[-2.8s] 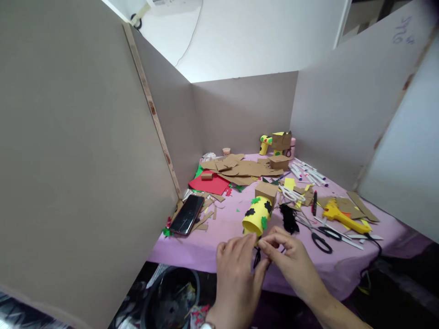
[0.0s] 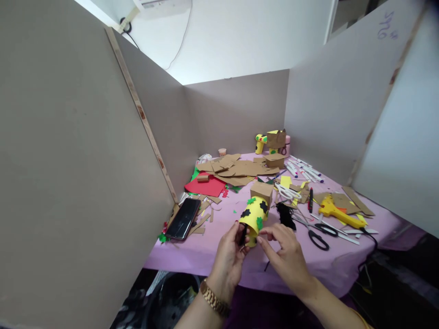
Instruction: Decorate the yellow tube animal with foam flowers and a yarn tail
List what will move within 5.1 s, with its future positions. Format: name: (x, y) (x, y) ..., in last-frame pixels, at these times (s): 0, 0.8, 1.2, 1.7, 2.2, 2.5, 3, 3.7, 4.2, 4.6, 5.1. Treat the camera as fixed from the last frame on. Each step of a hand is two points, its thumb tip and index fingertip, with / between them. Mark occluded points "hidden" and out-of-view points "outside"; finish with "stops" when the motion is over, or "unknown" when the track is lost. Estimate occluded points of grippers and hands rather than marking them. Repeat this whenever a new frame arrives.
yellow hot glue gun: (337, 212) (337, 212) (337, 212) (337, 212) (337, 212) (337, 212) (337, 212) (337, 212) (337, 212) (330, 204) (345, 201)
small bunch of black yarn strands: (243, 236) (245, 237) (245, 237) (256, 239) (278, 242) (287, 241) (280, 242) (278, 241) (277, 238) (279, 239) (274, 247)
yellow tube animal with foam flowers and cardboard head: (254, 214) (253, 214) (254, 214) (256, 212) (265, 209) (268, 208) stops
left hand: (240, 222)/(244, 227) (234, 224)/(239, 226) (234, 224)/(245, 226) (246, 232)/(249, 220) (267, 229)/(273, 225) (272, 229)/(279, 226) (270, 228)/(275, 228) (268, 228)/(273, 227) (268, 227)/(274, 226) (267, 227)/(275, 227) (263, 235)/(270, 235)
right hand: (260, 236)/(260, 237) (250, 226)/(244, 225) (251, 228)/(244, 226) (261, 227)/(253, 226) (278, 228)/(270, 228) (281, 225)/(278, 227) (289, 226)/(283, 223) (288, 238)/(277, 213) (298, 228)/(293, 204) (331, 207)/(331, 200) (345, 208)/(350, 194)

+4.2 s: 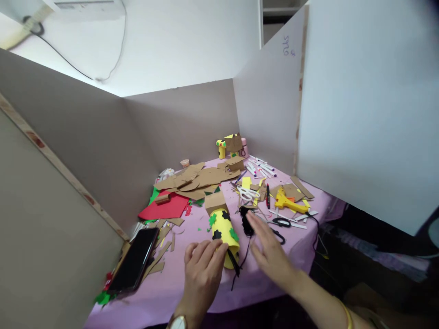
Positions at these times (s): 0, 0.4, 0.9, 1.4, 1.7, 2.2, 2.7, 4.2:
yellow hot glue gun: (288, 203) (285, 200) (293, 196) (271, 291) (254, 293) (248, 285) (249, 284) (247, 281)
small bunch of black yarn strands: (233, 261) (235, 261) (232, 273) (226, 286) (228, 284) (231, 279) (226, 278) (222, 277)
left hand: (222, 251)/(229, 248) (222, 251)/(230, 248) (220, 261)/(227, 259) (213, 270)/(220, 268) (216, 268)/(223, 266) (220, 262)/(226, 262) stops
right hand: (257, 237)/(248, 214) (286, 203)/(285, 196) (294, 202)/(296, 188) (292, 290)/(276, 280) (275, 293)/(259, 286) (271, 288)/(255, 279) (271, 287)/(255, 279) (275, 284)/(256, 280)

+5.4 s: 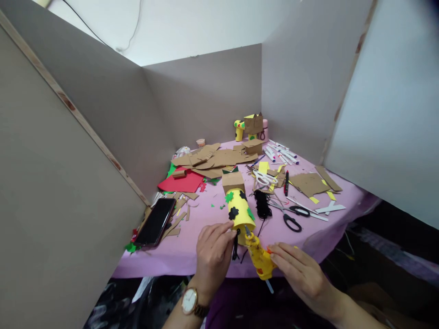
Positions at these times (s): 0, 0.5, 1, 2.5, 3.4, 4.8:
yellow hot glue gun: (261, 257) (267, 253) (278, 242) (317, 196) stops
small bunch of black yarn strands: (235, 248) (243, 240) (246, 239) (245, 242) (244, 239) (242, 239)
left hand: (231, 235)/(237, 236) (236, 227)/(238, 234) (237, 228)/(240, 236) (238, 236)/(241, 232) (239, 227)/(242, 221) (239, 227)/(243, 224)
right hand: (287, 264)/(270, 259) (286, 260)/(275, 251) (295, 248)/(288, 236) (244, 233)/(245, 242) (245, 229)/(244, 236) (244, 229)/(242, 235)

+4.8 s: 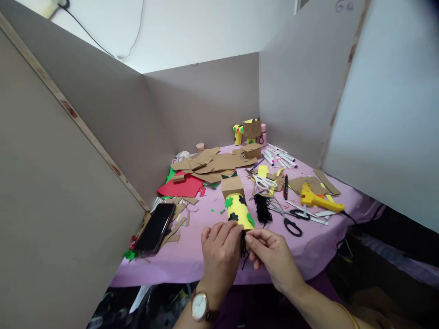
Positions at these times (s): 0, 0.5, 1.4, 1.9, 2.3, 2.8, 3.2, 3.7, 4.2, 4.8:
left hand: (240, 232)/(244, 229) (239, 232)/(243, 227) (237, 233)/(241, 226) (234, 248)/(233, 242) (240, 248)/(242, 255) (248, 260)/(253, 263) (240, 261)/(242, 253) (235, 241)/(240, 226) (238, 234)/(244, 226) (238, 231)/(244, 228)
right hand: (245, 234)/(243, 240) (245, 234)/(245, 242) (250, 236)/(247, 243) (255, 240)/(250, 246) (252, 242)/(249, 249) (253, 239)/(252, 255) (253, 238)/(251, 248) (253, 239)/(249, 245) (252, 244)/(246, 245) (245, 240)/(247, 251)

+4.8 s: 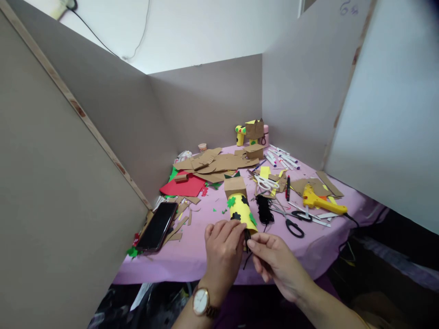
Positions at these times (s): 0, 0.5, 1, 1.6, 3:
right hand: (247, 239)/(249, 250) (245, 238)/(245, 247) (260, 229)/(253, 238) (254, 235)/(251, 230) (271, 232)/(266, 228)

